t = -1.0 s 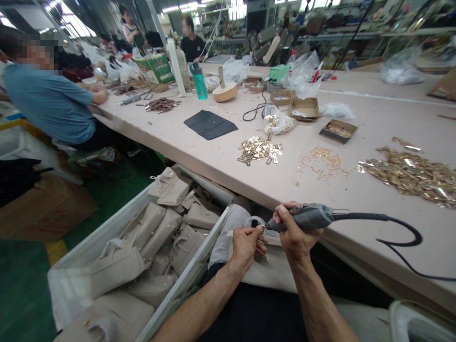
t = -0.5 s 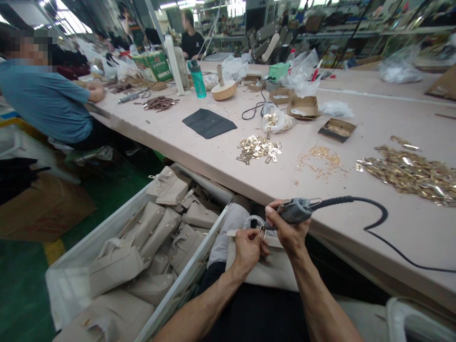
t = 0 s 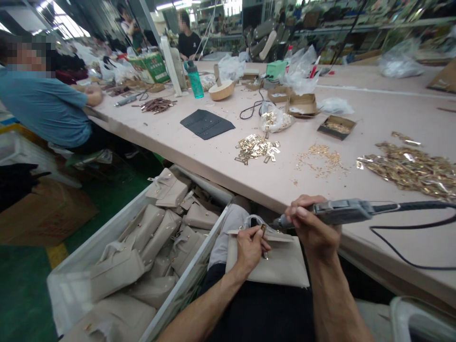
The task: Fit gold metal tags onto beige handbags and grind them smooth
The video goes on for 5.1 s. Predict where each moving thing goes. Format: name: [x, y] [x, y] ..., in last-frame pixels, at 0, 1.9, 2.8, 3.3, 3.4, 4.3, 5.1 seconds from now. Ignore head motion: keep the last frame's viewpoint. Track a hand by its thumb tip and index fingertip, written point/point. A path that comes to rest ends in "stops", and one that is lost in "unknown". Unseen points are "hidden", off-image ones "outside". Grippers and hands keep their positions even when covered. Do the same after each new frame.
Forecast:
gray corded rotary tool: [329, 213] hidden [341, 175] [338, 176] [338, 176] [339, 175] [339, 210]
beige handbag: [269, 259] [266, 252] stops
left hand: [264, 229]/[268, 238] [266, 226]/[266, 230] [265, 225]/[265, 230] [265, 225]/[265, 231] [265, 226]/[265, 231] [266, 227]/[266, 231] [266, 224]/[267, 226]

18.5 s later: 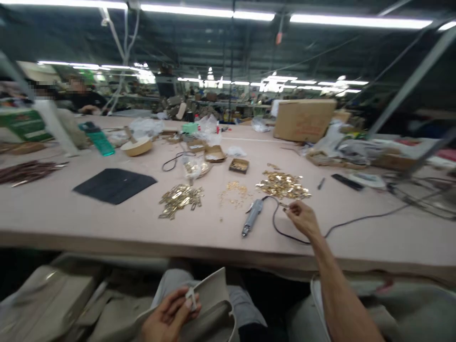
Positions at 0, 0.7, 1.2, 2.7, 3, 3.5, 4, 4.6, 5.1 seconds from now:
gold metal tag: [284, 206] [198, 306] [198, 312] [198, 308] [194, 299] [193, 304] [191, 306] [194, 296] [195, 300]
right hand: [287, 211]/[289, 210] [197, 292]/[197, 289] [193, 300]/[195, 301] [200, 301]/[196, 299] [202, 314]/[189, 307] [201, 308]/[187, 314] [198, 310]/[185, 314] [197, 283]/[193, 291] [198, 291]/[195, 298]

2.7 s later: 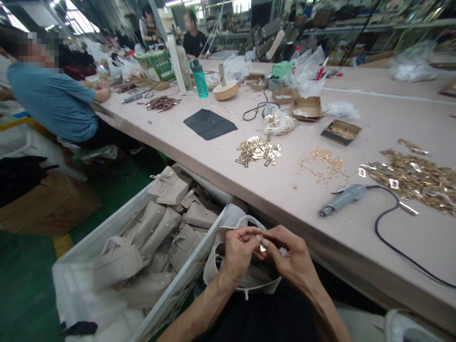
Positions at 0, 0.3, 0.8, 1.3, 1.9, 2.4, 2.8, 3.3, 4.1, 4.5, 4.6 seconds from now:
beige handbag: [244, 266] [246, 265] [246, 260] [246, 260] [252, 264] [252, 265] [252, 266] [254, 265] [259, 266] stops
gold metal tag: [261, 245] [260, 237] [257, 240] [255, 240] [259, 235] [258, 238] [257, 240] [259, 241] [266, 241] stops
left hand: [264, 237]/[263, 232] [262, 233]/[262, 229] [258, 236]/[260, 233] [256, 238]/[260, 235] [263, 237]/[262, 236] [259, 238]/[261, 247] [256, 238]/[259, 252] [261, 238]/[263, 247] [271, 243]/[268, 238] [273, 240]/[269, 235] [274, 241]/[270, 235]
right hand: [265, 242]/[261, 239] [266, 252]/[258, 241] [265, 247]/[254, 244] [262, 247]/[253, 244] [266, 228]/[261, 232] [263, 234]/[259, 236] [260, 232]/[257, 237] [263, 231]/[261, 236] [271, 230]/[268, 234] stops

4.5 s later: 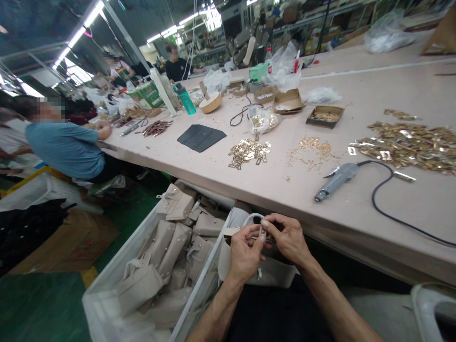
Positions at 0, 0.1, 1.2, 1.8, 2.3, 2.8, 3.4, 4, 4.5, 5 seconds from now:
beige handbag: [259, 261] [259, 261] [253, 250] [245, 246] [245, 254] [248, 251] [247, 252] [246, 254] stops
gold metal tag: [262, 234] [262, 235] [252, 226] [244, 225] [244, 226] [245, 224] [248, 230] stops
gold metal backing plate: hidden hidden hidden hidden [246, 164] [257, 175] [246, 226] [247, 228] stops
left hand: [267, 234]/[265, 230] [268, 234]/[266, 230] [256, 227]/[256, 236] [247, 224]/[247, 231] [246, 225]/[247, 231] [247, 224]/[250, 229] [249, 227]/[254, 225] [248, 228]/[255, 226] [249, 230]/[255, 227] [248, 232]/[254, 228]
right hand: [264, 223]/[263, 228] [264, 223]/[263, 227] [254, 208]/[257, 216] [237, 169]/[240, 166] [247, 169]/[246, 166] [257, 177]/[257, 174] [247, 222]/[250, 222] stops

